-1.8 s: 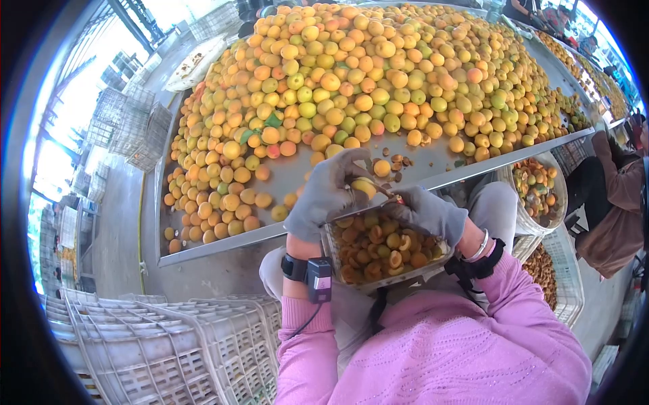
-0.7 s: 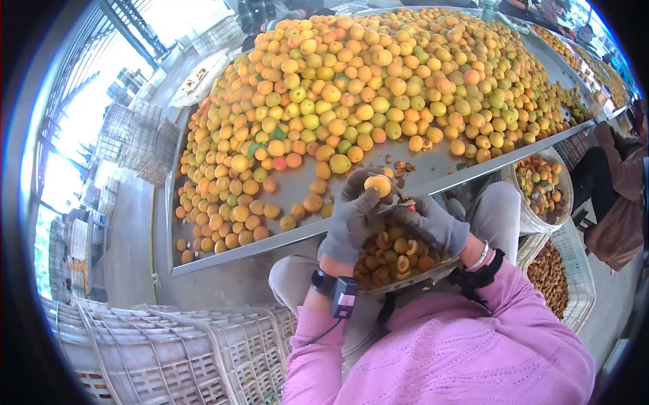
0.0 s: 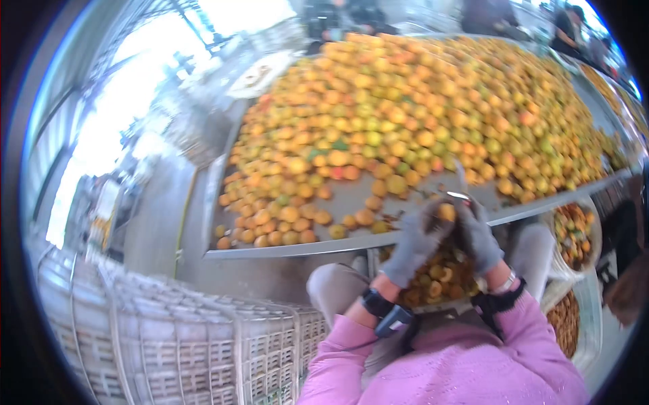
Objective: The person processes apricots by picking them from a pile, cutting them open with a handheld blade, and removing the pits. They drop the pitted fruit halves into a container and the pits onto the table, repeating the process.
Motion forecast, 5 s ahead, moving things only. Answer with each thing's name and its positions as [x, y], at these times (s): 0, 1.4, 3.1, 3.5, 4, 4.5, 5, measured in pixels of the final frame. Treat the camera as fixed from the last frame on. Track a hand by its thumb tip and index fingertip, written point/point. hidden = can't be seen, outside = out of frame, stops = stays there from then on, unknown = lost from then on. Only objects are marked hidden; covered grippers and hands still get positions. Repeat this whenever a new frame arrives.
curved knife with red-marked handle: [461, 194] [469, 188] [492, 226] [488, 214] [487, 196] [457, 171] [473, 144]
yellow-orange apricot: [445, 213] [441, 215] [466, 244] [471, 236] hidden hidden hidden
left hand: [449, 220]/[446, 198] [445, 220]/[442, 204] [464, 251]/[464, 239] [456, 250]/[462, 235] [439, 210]/[450, 210] [446, 223]/[443, 217] [427, 186]/[435, 193]
right hand: [456, 199]/[445, 198] [447, 228]/[449, 199] [479, 239]/[472, 228] [476, 229]/[471, 223] [470, 197]/[467, 205] [439, 167]/[434, 177] [460, 138]/[457, 151]

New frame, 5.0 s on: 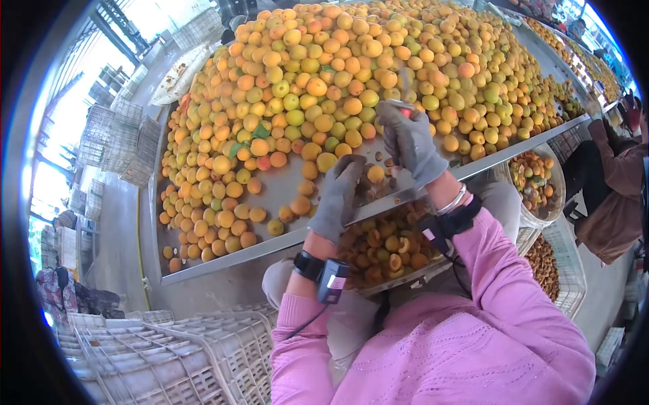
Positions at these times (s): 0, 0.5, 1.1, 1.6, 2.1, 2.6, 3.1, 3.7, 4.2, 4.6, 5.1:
curved knife with red-marked handle: [405, 105] [372, 148] [372, 157] [370, 163] [371, 169] [374, 169] [366, 177] [362, 184] [381, 192] [391, 200] [399, 206]
small orange apricot: [376, 174] [362, 159] [344, 166] [346, 171] [347, 176] [351, 176] [336, 169] [345, 175] [359, 182] [366, 195] [370, 203]
left hand: [359, 161]/[369, 167] [342, 172]/[355, 167] [332, 163]/[343, 152] [336, 169]/[344, 156] [339, 176]/[350, 166] [347, 173]/[358, 166] [322, 167]/[342, 162] [338, 174]/[347, 168] [352, 179]/[364, 172] [375, 204]/[372, 190] [374, 213]/[371, 192]
right hand: [388, 102]/[386, 116] [368, 168]/[370, 157] [354, 175]/[352, 158] [365, 170]/[364, 175] [365, 176]/[367, 178] [366, 174]/[366, 179] [360, 185]/[364, 177] [356, 192]/[352, 176] [373, 204]/[366, 195] [390, 215]/[381, 205] [400, 219]/[401, 210]

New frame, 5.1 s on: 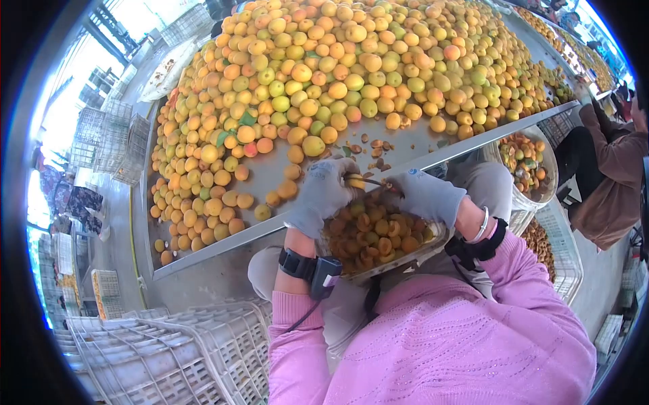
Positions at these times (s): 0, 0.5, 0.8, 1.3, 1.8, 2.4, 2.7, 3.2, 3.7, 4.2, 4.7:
curved knife with red-marked handle: [385, 184] [388, 190] [387, 188] [396, 192] [402, 196] [400, 141] [392, 139] [359, 145] [367, 167] [381, 202] [391, 203]
small orange apricot: [356, 182] [365, 188] [364, 184] [370, 183] [371, 185] [382, 163] [378, 165] [371, 164] [363, 164] [356, 164] [354, 172]
left hand: [360, 193]/[356, 172] [365, 197]/[364, 175] [367, 191]/[367, 169] [372, 191]/[373, 171] [378, 196]/[368, 177] [384, 169]/[376, 156] [380, 171]/[378, 155] [344, 159]/[360, 151] [384, 201]/[372, 171] [340, 158]/[356, 157] [358, 166]/[361, 158]
right hand: [387, 198]/[388, 189] [396, 204]/[402, 196] [389, 201]/[394, 191] [394, 207]/[395, 193] [407, 216]/[404, 198] [385, 143]/[372, 155] [384, 141]/[375, 150] [352, 142]/[366, 148] [363, 169]/[373, 164] [382, 217]/[383, 209] [386, 217]/[387, 212]

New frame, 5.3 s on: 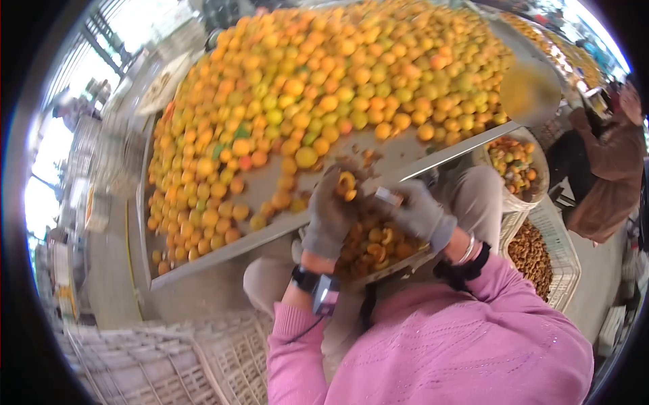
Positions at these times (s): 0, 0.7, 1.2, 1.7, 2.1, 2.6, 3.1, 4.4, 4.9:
curved knife with red-marked handle: [386, 195] [368, 121] [338, 126] [361, 107] [368, 96] [277, 103] [258, 151] [385, 136] [356, 153]
left hand: [331, 171]/[349, 169] [340, 165]/[359, 172] [331, 166]/[337, 159] [319, 147]/[335, 158] [347, 156]/[353, 155] [323, 150]/[332, 157] [346, 154]/[345, 151] [286, 190]/[276, 189] [306, 157]/[321, 155]
right hand: [376, 200]/[371, 193] [337, 125]/[338, 125] [317, 128]/[319, 128] [341, 102]/[338, 115] [345, 96]/[345, 107] [264, 110]/[263, 108] [258, 165]/[258, 152] [382, 147]/[380, 147] [348, 171]/[348, 161]

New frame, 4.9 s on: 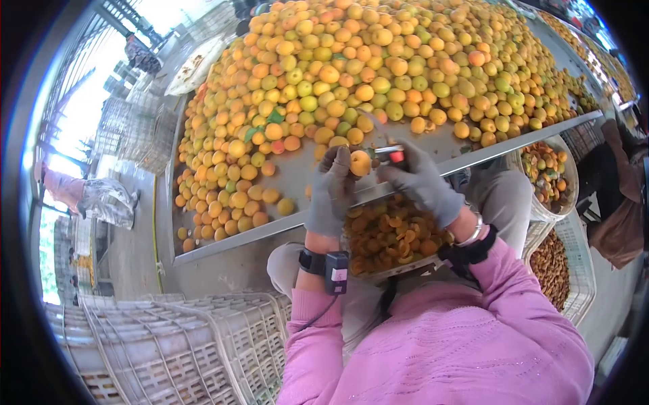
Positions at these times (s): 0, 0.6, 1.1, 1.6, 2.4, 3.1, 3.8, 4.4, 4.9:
curved knife with red-marked handle: [389, 149] [400, 151] [400, 156] [391, 152] [392, 162] [395, 174] [406, 187] [408, 192] [411, 190]
orange apricot: [359, 163] [373, 158] [381, 159] [370, 158] [363, 148] [368, 165] [378, 175] [380, 179] [380, 185]
left hand: [338, 149]/[353, 148] [365, 154]/[372, 145] [382, 162]/[380, 150] [371, 153]/[370, 149] [348, 144]/[369, 141] [365, 162]/[362, 132] [393, 182]/[383, 166] [389, 198]/[391, 171] [384, 178]/[391, 167]
right hand: [380, 167]/[380, 155] [395, 161]/[395, 157] [396, 163]/[387, 143] [391, 160]/[392, 154] [389, 172]/[390, 159] [390, 187]/[390, 178] [399, 197]/[390, 191] [398, 201]/[389, 189] [401, 204]/[392, 191]

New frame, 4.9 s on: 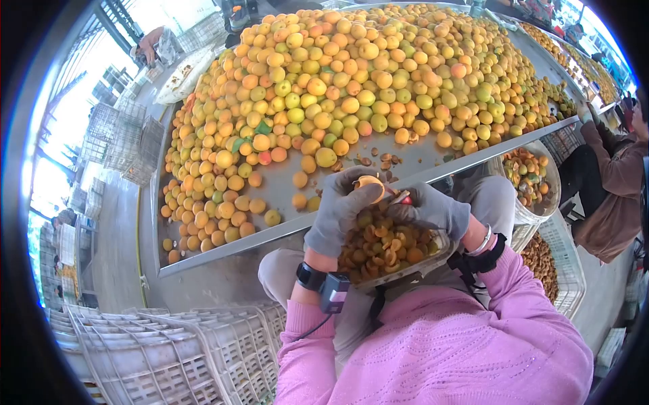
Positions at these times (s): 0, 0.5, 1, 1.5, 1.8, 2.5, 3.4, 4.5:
curved knife with red-marked handle: [399, 195] [397, 148] [384, 157] [400, 179] [418, 111] [380, 115] [424, 126] [332, 141]
orange apricot: [369, 189] [385, 172] [378, 180] [361, 178] [377, 190] [373, 199] hidden hidden
left hand: [374, 182]/[379, 172] [388, 174]/[379, 157] [369, 173]/[384, 178] [347, 166]/[371, 165] [364, 165]/[378, 175] [364, 175]/[366, 176] [358, 166]/[362, 169] [300, 169]/[311, 157]
right hand: [389, 208]/[380, 197] [390, 150]/[383, 160] [374, 163]/[379, 160] [388, 184]/[387, 185] [387, 119]/[381, 128] [360, 118]/[360, 133] [407, 128]/[403, 141] [319, 168]/[318, 157]

